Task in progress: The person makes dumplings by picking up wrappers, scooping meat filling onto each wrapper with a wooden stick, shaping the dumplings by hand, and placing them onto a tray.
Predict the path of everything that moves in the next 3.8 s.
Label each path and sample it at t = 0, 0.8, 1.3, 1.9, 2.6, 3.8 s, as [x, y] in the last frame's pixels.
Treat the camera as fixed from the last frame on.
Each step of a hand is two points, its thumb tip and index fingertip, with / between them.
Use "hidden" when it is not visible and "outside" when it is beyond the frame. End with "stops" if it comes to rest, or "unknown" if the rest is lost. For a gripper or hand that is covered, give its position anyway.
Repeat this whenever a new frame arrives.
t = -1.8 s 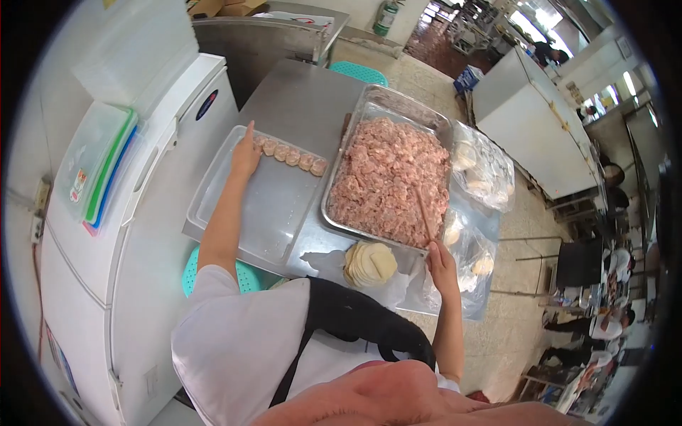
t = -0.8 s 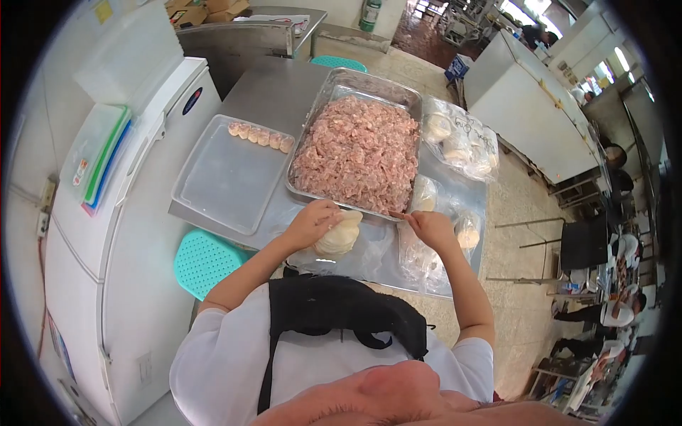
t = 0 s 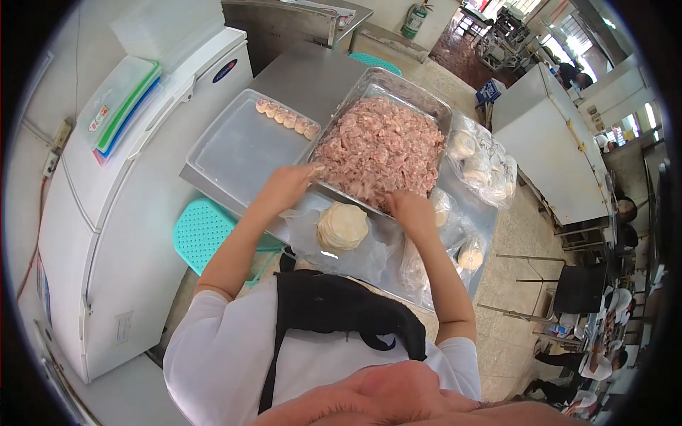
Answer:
wooden stick: [377, 196] [390, 189] [383, 175] [396, 201] [407, 200] [382, 171]
round dumpling wrapper: [332, 187] [348, 147] [364, 151] [375, 175] [386, 188] [365, 155]
left hand: [315, 177]/[317, 172] [322, 121]/[356, 128] [343, 116]/[361, 129] [379, 193]/[395, 176] [395, 207]/[403, 182] [362, 168]/[365, 144]
right hand: [390, 192]/[398, 199] [397, 196]/[398, 185] [400, 197]/[401, 184] [414, 213]/[411, 202] [430, 222]/[428, 210] [398, 194]/[401, 183]

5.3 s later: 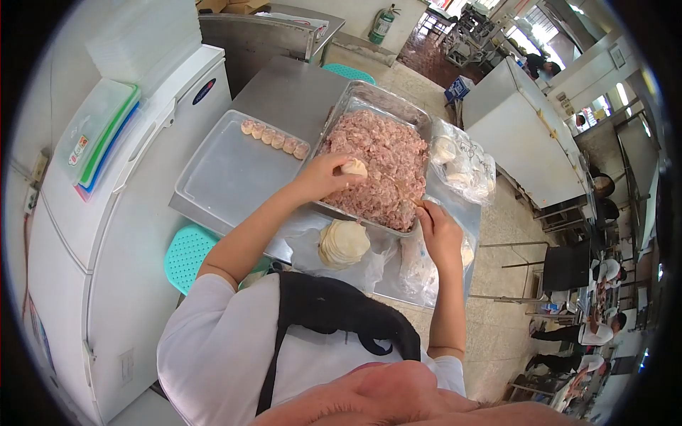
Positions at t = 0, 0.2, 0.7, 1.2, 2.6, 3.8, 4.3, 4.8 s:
wooden stick: [406, 195] [387, 216] [339, 202] [375, 195] [378, 215] [385, 223] [396, 206] [389, 194]
round dumpling wrapper: [354, 168] [336, 162] [298, 163] [333, 174] [328, 188] [339, 221] [345, 175] [355, 164]
left hand: [356, 183]/[358, 164] [345, 165]/[351, 136] [316, 173]/[315, 143] [344, 195]/[343, 173] [345, 195]/[337, 185] [344, 232]/[339, 220] [358, 185]/[353, 164] [370, 175]/[370, 165]
right hand: [422, 207]/[424, 200] [392, 211]/[398, 214] [353, 207]/[361, 212] [406, 205]/[405, 197] [396, 216]/[396, 219] [396, 223]/[406, 226] [399, 208]/[397, 207] [406, 214]/[405, 202]

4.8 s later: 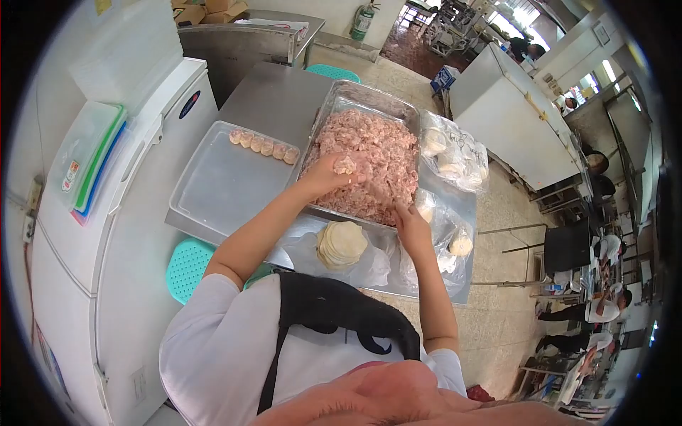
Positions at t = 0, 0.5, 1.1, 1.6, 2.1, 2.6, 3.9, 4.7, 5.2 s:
wooden stick: [382, 192] [376, 197] [387, 196] [374, 192] [357, 190] [380, 211] [411, 226] [395, 209] [377, 216]
round dumpling wrapper: [344, 166] [346, 185] [343, 184] [338, 177] [320, 172] [220, 136] [229, 135] stops
round dumpling wrapper: hidden hidden hidden hidden hidden hidden [351, 241] [334, 214] [337, 227]
left hand: [361, 175]/[360, 164] [356, 197]/[355, 178] [356, 197]/[360, 172] [349, 196]/[341, 182] [332, 187]/[328, 169] [224, 142]/[219, 128] [353, 253]/[361, 240] [328, 204]/[328, 196] [337, 214]/[342, 210]
right hand: [400, 210]/[398, 198] [398, 209]/[398, 200] [413, 213]/[408, 204] [391, 208]/[390, 201] [383, 208]/[383, 200] [391, 222]/[389, 218] [422, 226]/[434, 231] [396, 204]/[402, 205] [387, 214]/[393, 217]

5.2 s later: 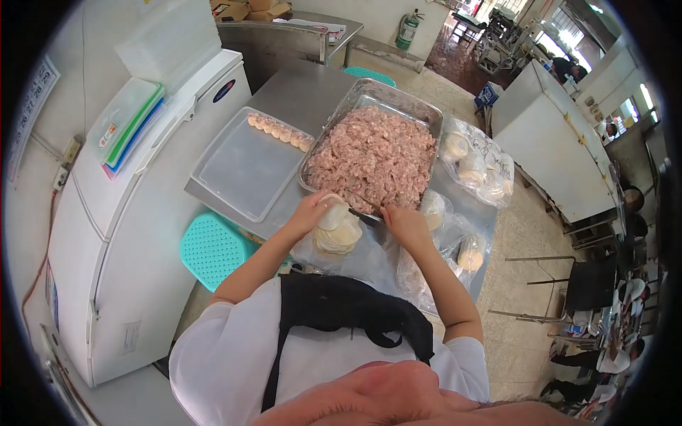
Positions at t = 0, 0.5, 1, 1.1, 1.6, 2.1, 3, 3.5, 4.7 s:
wooden stick: [375, 208] [376, 212] [375, 180] [380, 175] [411, 161] [392, 218] [400, 201] [393, 216] [396, 215]
round dumpling wrapper: [331, 212] [310, 198] [300, 195] [306, 196] [324, 201] [324, 211] [335, 165] [333, 168] [329, 180]
left hand: [332, 198]/[339, 197] [309, 187]/[315, 185] [302, 183]/[307, 181] [306, 184]/[313, 183] [323, 188]/[328, 187] [323, 195]/[331, 192] [312, 140]/[338, 140] [312, 145]/[336, 145] [307, 154]/[330, 156]
right hand: [384, 207]/[393, 212] [387, 214]/[395, 216] [391, 184]/[400, 186] [392, 174]/[403, 178] [417, 161]/[422, 169] [402, 212]/[412, 217] [408, 203]/[412, 201] [409, 220]/[416, 226] [406, 216]/[406, 203]

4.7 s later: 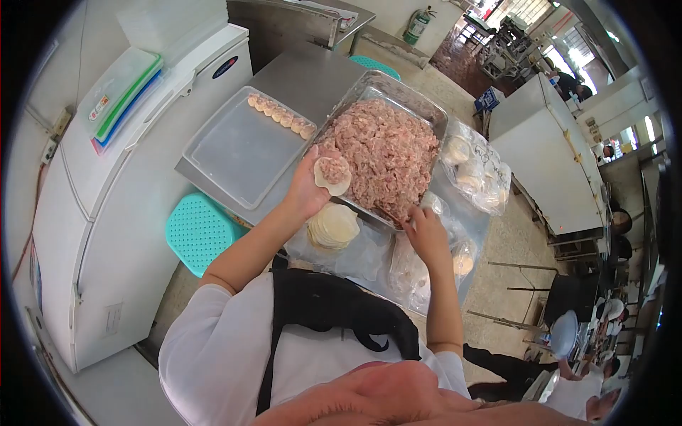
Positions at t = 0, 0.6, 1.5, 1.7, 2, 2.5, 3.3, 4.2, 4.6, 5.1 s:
wooden stick: [396, 216] [377, 191] [378, 206] [397, 198] [393, 208] [394, 205] [349, 190] [353, 187] [396, 207] [395, 217]
round dumpling wrapper: [332, 174] [344, 163] [359, 184] [352, 171] [356, 176] [357, 183] [254, 118] [242, 86] [239, 101] [239, 101]
left hand: [312, 145]/[336, 149] [324, 131]/[355, 138] [360, 202]/[374, 185] [359, 188]/[361, 169] [363, 191]/[357, 163] [363, 198]/[363, 178] [265, 134]/[266, 120] [245, 90]/[254, 71] [203, 132]/[207, 116] [191, 161]/[190, 146]
right hand: [407, 218]/[408, 205] [399, 204]/[400, 196] [397, 216]/[396, 207] [407, 209]/[408, 200] [411, 216]/[412, 207] [409, 223]/[410, 212] [358, 196]/[363, 189] [358, 207]/[363, 201] [415, 214]/[421, 216] [401, 220]/[411, 227]

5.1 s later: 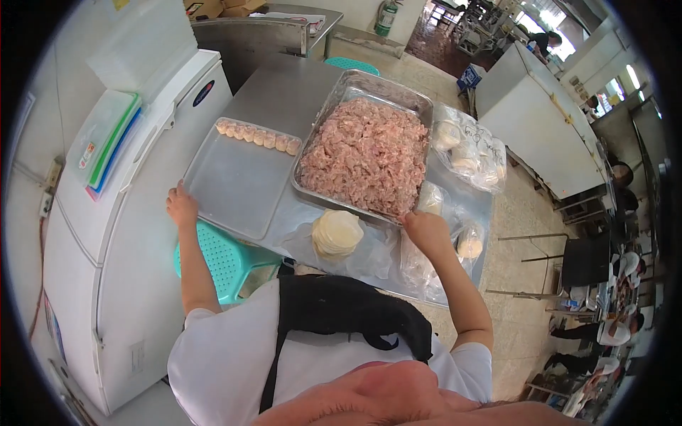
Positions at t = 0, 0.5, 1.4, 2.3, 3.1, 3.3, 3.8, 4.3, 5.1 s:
wooden stick: [396, 214] [381, 209] [384, 209] [372, 186] [403, 187] [391, 192] [374, 185] [374, 187] [383, 197]
round dumpling wrapper: hidden [346, 233] [314, 179] [344, 161] [361, 163] [361, 171] [350, 169] stops
left hand: [186, 193]/[182, 178] [341, 239]/[347, 223] [305, 167]/[312, 162] [312, 136]/[343, 136] [373, 168]/[373, 140] [374, 185]/[380, 157] [358, 181]/[350, 161] [360, 181]/[363, 163] [364, 188]/[360, 167]
right hand: [402, 216]/[414, 221] [391, 208]/[401, 213] [395, 202]/[403, 209] [385, 194]/[384, 187] [418, 194]/[413, 190] [411, 202]/[407, 196] [400, 197]/[398, 187] [399, 201]/[396, 190] [399, 207]/[394, 206]

